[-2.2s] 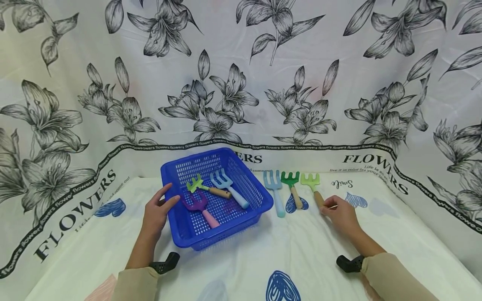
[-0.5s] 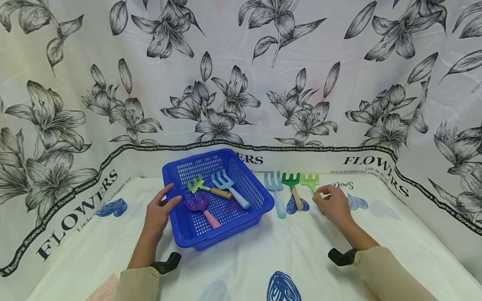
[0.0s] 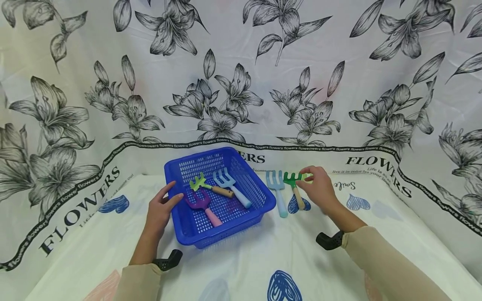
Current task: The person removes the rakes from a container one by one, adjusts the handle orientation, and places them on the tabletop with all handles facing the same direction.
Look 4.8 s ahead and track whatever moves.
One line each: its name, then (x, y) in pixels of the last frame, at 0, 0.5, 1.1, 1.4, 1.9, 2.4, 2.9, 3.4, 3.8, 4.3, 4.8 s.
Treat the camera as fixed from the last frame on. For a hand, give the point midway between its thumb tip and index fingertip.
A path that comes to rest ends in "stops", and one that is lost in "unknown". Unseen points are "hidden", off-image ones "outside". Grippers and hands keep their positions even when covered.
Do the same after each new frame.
right hand: (294, 178) (265, 170) (237, 177) (231, 181) (222, 195) (219, 208) (219, 211) (221, 197) (223, 192) (224, 188) (228, 182)

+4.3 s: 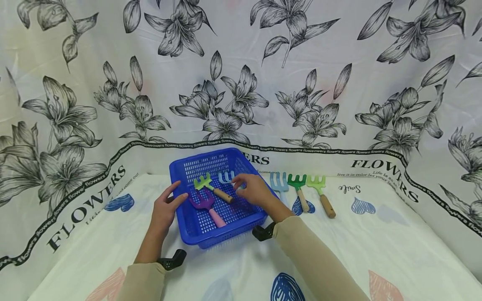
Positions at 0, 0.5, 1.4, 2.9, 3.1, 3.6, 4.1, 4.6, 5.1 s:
light blue toy rake: (236, 182) (237, 181) (242, 179) (295, 174) (301, 176) (318, 181) (332, 185) (339, 189) (347, 190)
right hand: (229, 188) (233, 183) (245, 175) (307, 176) (315, 179) (330, 184) (344, 189) (351, 192) (355, 195)

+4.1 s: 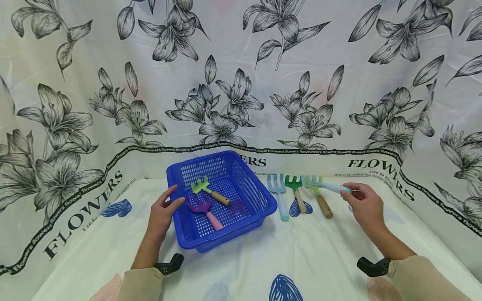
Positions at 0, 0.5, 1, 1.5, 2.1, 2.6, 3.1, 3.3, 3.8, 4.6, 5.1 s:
light blue toy rake: (326, 186) (334, 189) (341, 191) (342, 191) (340, 193) stops
right hand: (339, 189) (347, 192) (351, 195) (354, 199) (351, 211) (349, 215) (350, 215) (349, 214) (342, 203) (319, 190) (293, 188)

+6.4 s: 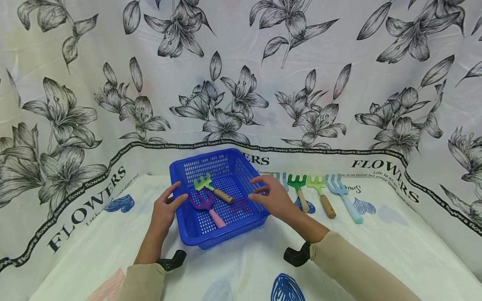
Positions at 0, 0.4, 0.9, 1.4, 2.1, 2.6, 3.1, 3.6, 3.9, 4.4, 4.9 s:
purple rake with pink handle: (210, 210) (210, 210) (210, 210) (210, 210) (210, 209) (216, 205) (214, 202) (213, 198) (211, 196) (212, 192) (219, 178)
right hand: (245, 190) (231, 191) (214, 200) (206, 214) (206, 223) (214, 218) (211, 213) (209, 198) (211, 192) (217, 183) (230, 173)

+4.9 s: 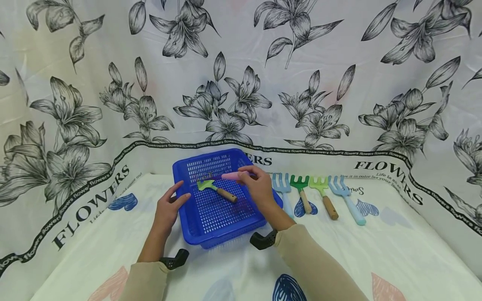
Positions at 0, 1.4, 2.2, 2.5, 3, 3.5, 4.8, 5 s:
purple rake with pink handle: (221, 177) (270, 177) (310, 178) (321, 181) (336, 188) (351, 189) (373, 194) (373, 195)
right hand: (233, 172) (292, 175) (331, 180) (341, 184) (352, 189) (368, 192) (390, 200) (389, 201)

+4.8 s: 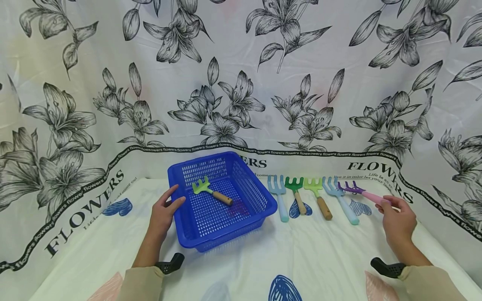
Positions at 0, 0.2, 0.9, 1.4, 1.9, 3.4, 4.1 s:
right hand: (381, 199) (380, 200) (380, 211) (376, 217) (377, 215) (289, 185) (264, 184)

